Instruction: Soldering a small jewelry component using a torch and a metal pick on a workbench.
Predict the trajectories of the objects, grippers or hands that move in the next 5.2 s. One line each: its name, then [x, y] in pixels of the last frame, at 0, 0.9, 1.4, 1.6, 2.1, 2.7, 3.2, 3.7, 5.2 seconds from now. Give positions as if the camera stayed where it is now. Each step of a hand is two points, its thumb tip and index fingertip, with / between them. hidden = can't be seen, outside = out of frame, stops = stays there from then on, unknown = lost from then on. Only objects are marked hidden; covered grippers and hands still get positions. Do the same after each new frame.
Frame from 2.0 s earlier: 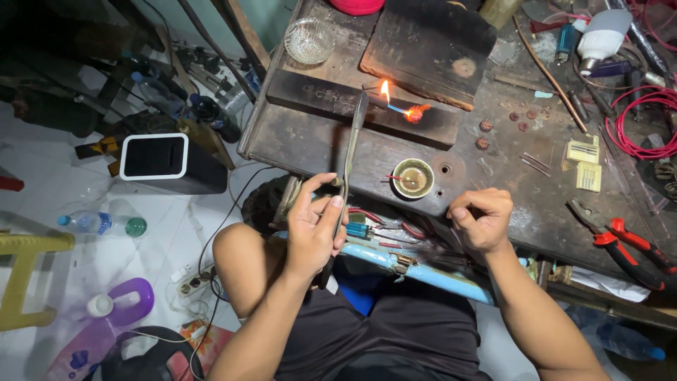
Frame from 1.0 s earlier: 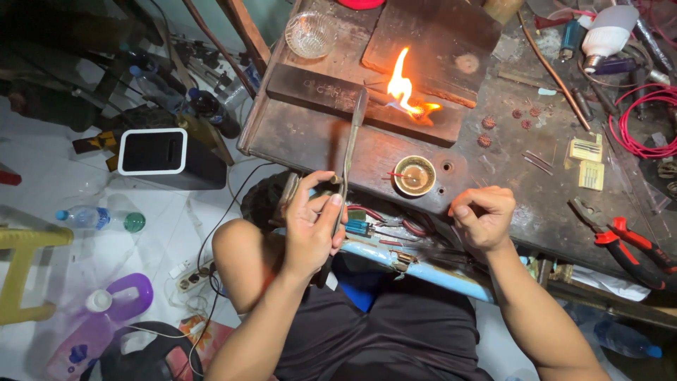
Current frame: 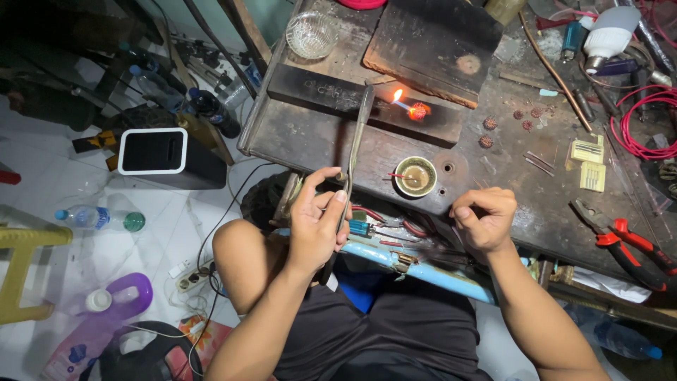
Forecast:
metal gas torch: [351, 166] [350, 165] [353, 165] [353, 165] [366, 161] [432, 196] [436, 204] [436, 193] [437, 189]
left hand: [340, 193]/[338, 169] [338, 193]/[336, 170] [341, 192]/[339, 169] [342, 193]/[340, 170] [352, 199]/[352, 177] [399, 239]/[425, 219] [405, 251]/[427, 233] [403, 242]/[431, 217] [404, 237]/[436, 212]
right hand: [454, 203]/[452, 219] [456, 202]/[452, 218] [455, 202]/[452, 218] [455, 201]/[453, 217] [458, 202]/[452, 219] [494, 201]/[466, 213] stops

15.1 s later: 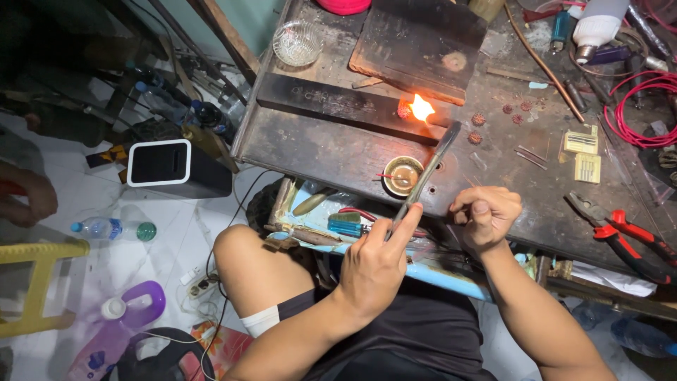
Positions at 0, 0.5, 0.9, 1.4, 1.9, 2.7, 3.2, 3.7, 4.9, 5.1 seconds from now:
metal gas torch: [419, 186] [418, 186] [427, 196] [422, 190] [423, 191] [420, 189] [417, 186] [412, 184] [225, 72] [230, 83]
left hand: [389, 237]/[417, 208] [387, 237]/[417, 207] [391, 251]/[425, 220] [387, 246]/[420, 213] [386, 247]/[422, 214] [391, 237]/[418, 210] [390, 233]/[416, 206] [387, 231]/[411, 204] [233, 62]/[236, 68] [237, 83]/[243, 81]

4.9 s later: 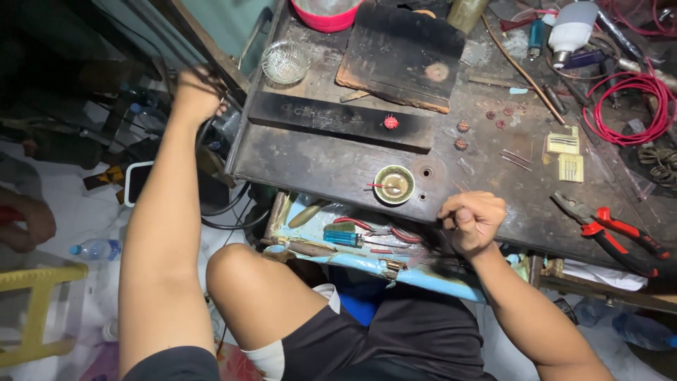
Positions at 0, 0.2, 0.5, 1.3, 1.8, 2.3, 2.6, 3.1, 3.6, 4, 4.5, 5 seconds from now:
small spiky jewelry component: [390, 123] [390, 123] [390, 123] [390, 123] [390, 123] [392, 123] [390, 120] [437, 120] [453, 123] [436, 109] [429, 106] [435, 107]
metal tweezers: hidden hidden hidden hidden [363, 117] [367, 116] [364, 116] [415, 153] [429, 153] [427, 155] [434, 154] [438, 157]
left hand: [222, 84]/[225, 89] [227, 103]/[233, 101] [172, 120]/[158, 119] [368, 245]/[369, 240] [362, 121]/[361, 117] [364, 117]/[365, 118] [360, 117]/[360, 122] [414, 162]/[413, 155] [426, 162]/[425, 155] [428, 161]/[429, 156] [438, 161]/[433, 156] [441, 162]/[437, 159]
right hand: [462, 209]/[441, 221] [462, 209]/[440, 221] [464, 211]/[441, 224] [469, 209]/[445, 222] [472, 208]/[449, 220] [472, 207]/[447, 220] [471, 208]/[447, 219] [476, 207]/[449, 218] stops

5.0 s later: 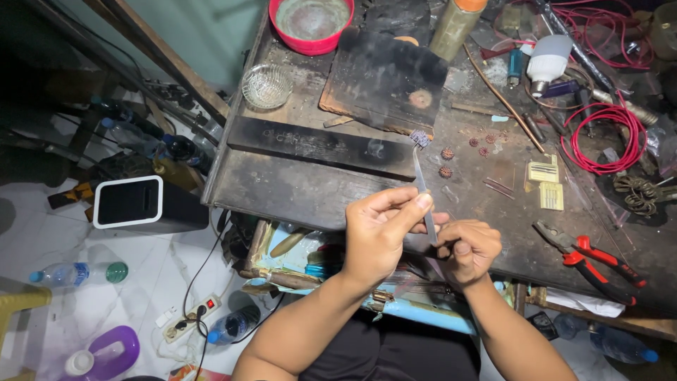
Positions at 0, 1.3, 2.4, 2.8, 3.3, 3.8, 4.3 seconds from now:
small spiky jewelry component: [419, 139] [406, 156] [413, 206] [410, 202] [403, 196] [413, 199] [426, 209]
metal tweezers: [423, 192] [395, 197] [422, 229] [421, 225] [418, 221] [425, 224] [431, 231]
left hand: [426, 198]/[422, 193] [388, 207]/[391, 209] [418, 230]/[417, 248] [415, 224]/[417, 243] [418, 225]/[416, 242] [424, 226]/[422, 244] [426, 231]/[425, 249]
right hand: [463, 245]/[435, 250] [465, 241]/[436, 249] [468, 245]/[441, 246] [468, 238]/[441, 245] [473, 239]/[443, 245] [479, 239]/[440, 243] [479, 245]/[449, 243]

